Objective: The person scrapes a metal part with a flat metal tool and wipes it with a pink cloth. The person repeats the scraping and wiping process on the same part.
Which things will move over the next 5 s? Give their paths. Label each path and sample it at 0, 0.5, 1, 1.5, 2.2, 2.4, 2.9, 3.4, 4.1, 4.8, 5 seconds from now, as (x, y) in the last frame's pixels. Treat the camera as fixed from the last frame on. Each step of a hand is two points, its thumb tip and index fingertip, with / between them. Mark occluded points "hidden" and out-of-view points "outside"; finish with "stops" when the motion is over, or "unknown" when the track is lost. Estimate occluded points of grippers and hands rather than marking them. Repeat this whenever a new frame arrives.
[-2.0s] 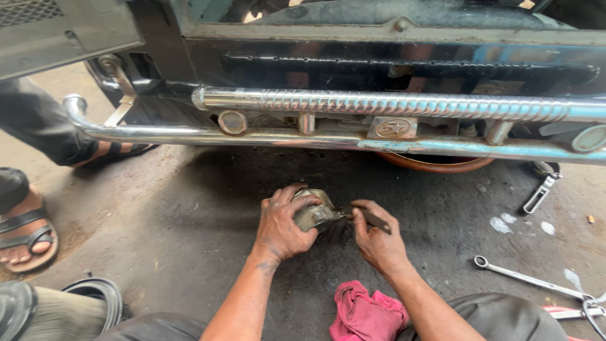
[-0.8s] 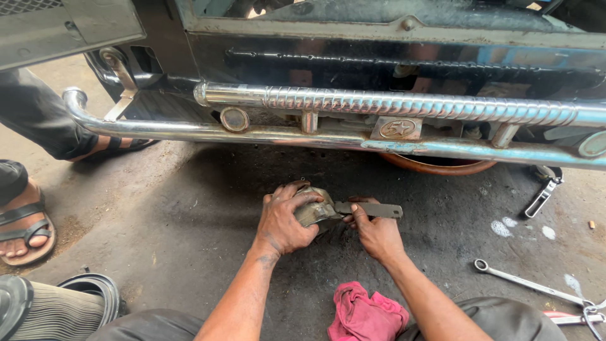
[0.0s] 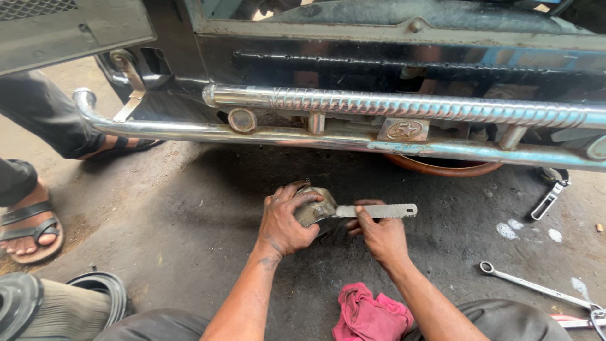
grimy metal housing: (315, 208) (316, 209) (315, 212) (313, 211) (315, 216) stops
flat metal scraper blade: (376, 211) (374, 214) (378, 214) (395, 207) (377, 218) (377, 217) (379, 212) (390, 209) (368, 204) (363, 201) (366, 235)
left hand: (314, 228)/(318, 200) (311, 226)/(315, 199) (312, 229)/(317, 201) (309, 224)/(313, 197) (308, 221)/(316, 198) (310, 221)/(318, 197) (312, 222)/(319, 200) (311, 224)/(319, 200) (326, 247)/(314, 193) (331, 240)/(334, 198) (327, 237)/(333, 198)
right hand: (358, 207)/(355, 205) (359, 207)/(355, 204) (363, 207)/(360, 202) (380, 202)/(380, 198) (359, 218)/(360, 216) (362, 217)/(360, 216) (363, 211)/(365, 212) (379, 202)/(370, 212) (348, 212)/(343, 213) (338, 211)/(341, 205) (330, 223)/(336, 224)

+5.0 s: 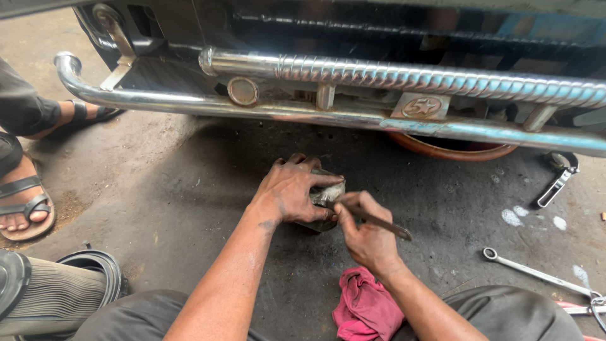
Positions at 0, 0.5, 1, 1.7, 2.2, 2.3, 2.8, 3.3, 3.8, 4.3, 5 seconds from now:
grimy metal housing: (322, 201) (324, 201) (321, 200) (319, 203) (318, 201) (320, 199) (321, 201) (320, 201) (319, 209) (322, 219) (322, 217)
flat metal scraper blade: (373, 219) (377, 199) (374, 208) (358, 197) (348, 201) (335, 200) (347, 200) (364, 196) (395, 180) hidden hidden
left hand: (332, 220)/(339, 180) (336, 223)/(339, 180) (334, 225)/(338, 181) (333, 223)/(338, 179) (330, 221)/(338, 179) (329, 222)/(340, 179) (330, 215)/(342, 178) (329, 220)/(337, 177) (339, 201)/(324, 159) (330, 231)/(321, 172) (321, 223)/(324, 177)
right hand: (336, 205)/(342, 207) (341, 196)/(344, 196) (338, 201)/(342, 202) (333, 201)/(333, 199) (332, 201)/(333, 199) (328, 212)/(328, 206) (327, 209)/(327, 210) (334, 197)/(332, 202) (363, 184)/(350, 190) (450, 179)/(426, 181) (452, 77)/(434, 105)

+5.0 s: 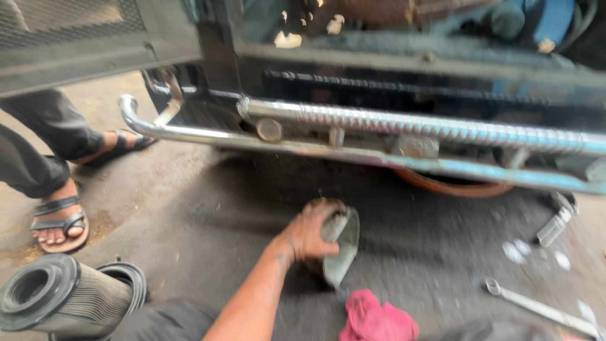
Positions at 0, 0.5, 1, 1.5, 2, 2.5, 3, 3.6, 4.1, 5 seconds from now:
grimy metal housing: (334, 243) (335, 250) (321, 246) (327, 248) (334, 250) (335, 251) (338, 253) (335, 253) stops
flat metal scraper blade: hidden (367, 221) (388, 200) (372, 236) (368, 230) (381, 219) (377, 231) (379, 215) (411, 219) (396, 227)
left hand: (333, 249)/(337, 206) (342, 274)/(348, 222) (325, 213)/(314, 206) (325, 213)/(303, 206) (335, 214)/(318, 213) (336, 216)/(318, 212) stops
right hand: (447, 127)/(434, 148) (338, 236)/(336, 235) (378, 211)/(368, 209) (369, 242)/(379, 216) (375, 237)/(377, 216) (382, 233)/(390, 207) (380, 237)/(383, 212) (387, 227)/(380, 214) (398, 225)/(387, 214) (389, 243)/(368, 227)

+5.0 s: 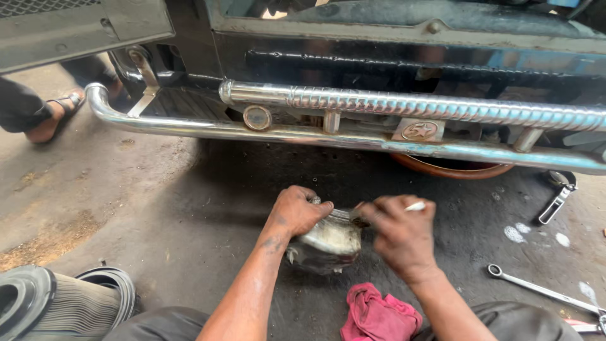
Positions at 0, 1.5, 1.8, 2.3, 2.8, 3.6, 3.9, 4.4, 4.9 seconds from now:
grimy metal housing: (328, 241) (334, 245) (336, 245) (334, 248) (334, 244) (333, 242) (332, 241) (332, 228) (334, 237)
flat metal scraper blade: (393, 210) (391, 203) (416, 197) (398, 213) (399, 214) (403, 214) (418, 210) (421, 198) (388, 197)
left hand: (330, 205)/(311, 196) (338, 203)/(326, 209) (343, 204)/(326, 200) (340, 203)/(323, 198) (337, 202)/(323, 206) (337, 201)/(322, 202) (333, 200)/(321, 202) (316, 197)/(307, 213) (338, 211)/(334, 207)
right hand: (386, 228)/(363, 212) (383, 208)/(393, 198) (399, 202)/(409, 185) (383, 210)/(383, 203) (389, 212)/(387, 203) (388, 207)/(390, 201) (401, 204)/(400, 196) (406, 193)/(399, 193) (376, 201)/(377, 198)

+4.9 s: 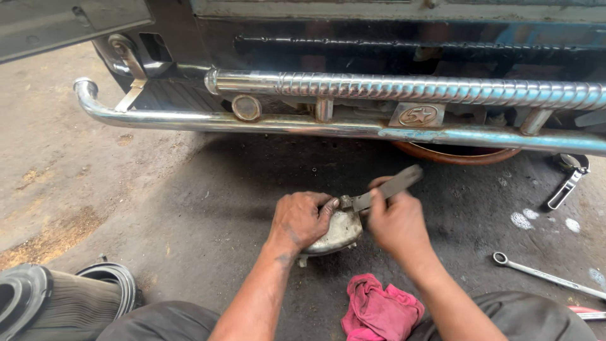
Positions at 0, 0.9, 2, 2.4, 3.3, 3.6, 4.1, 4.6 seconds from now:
flat metal scraper blade: (387, 189) (383, 191) (410, 188) (396, 193) (428, 183) (398, 192) (394, 201) (397, 202)
right hand: (375, 193)/(375, 190) (374, 196)/(375, 192) (393, 190)/(389, 185) (383, 196)/(385, 199) (406, 181)/(393, 192) (380, 195)/(376, 201) (376, 200)/(374, 197) (376, 202)/(373, 202)

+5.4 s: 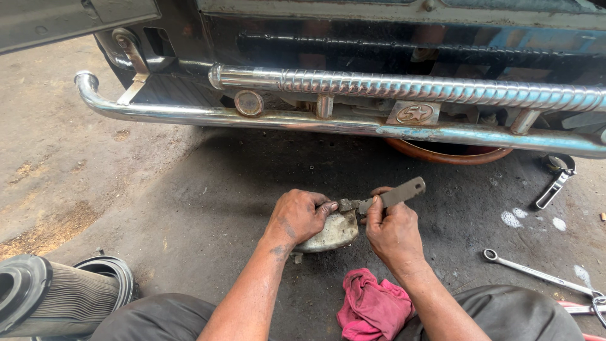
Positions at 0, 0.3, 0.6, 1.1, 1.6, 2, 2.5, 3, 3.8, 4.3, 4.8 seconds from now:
flat metal scraper blade: (391, 197) (381, 196) (396, 198) (379, 197) (400, 187) (388, 192) (384, 196) (391, 193) (390, 190) (399, 188) (399, 184)
right hand: (373, 199)/(373, 198) (366, 198)/(366, 198) (376, 199)/(374, 197) (363, 199)/(364, 197) (376, 187)/(373, 188) (366, 191)/(367, 189) (360, 192)/(356, 188) (369, 196)/(365, 194) (367, 200)/(366, 200) (373, 193)/(369, 192) (369, 192)/(366, 194)

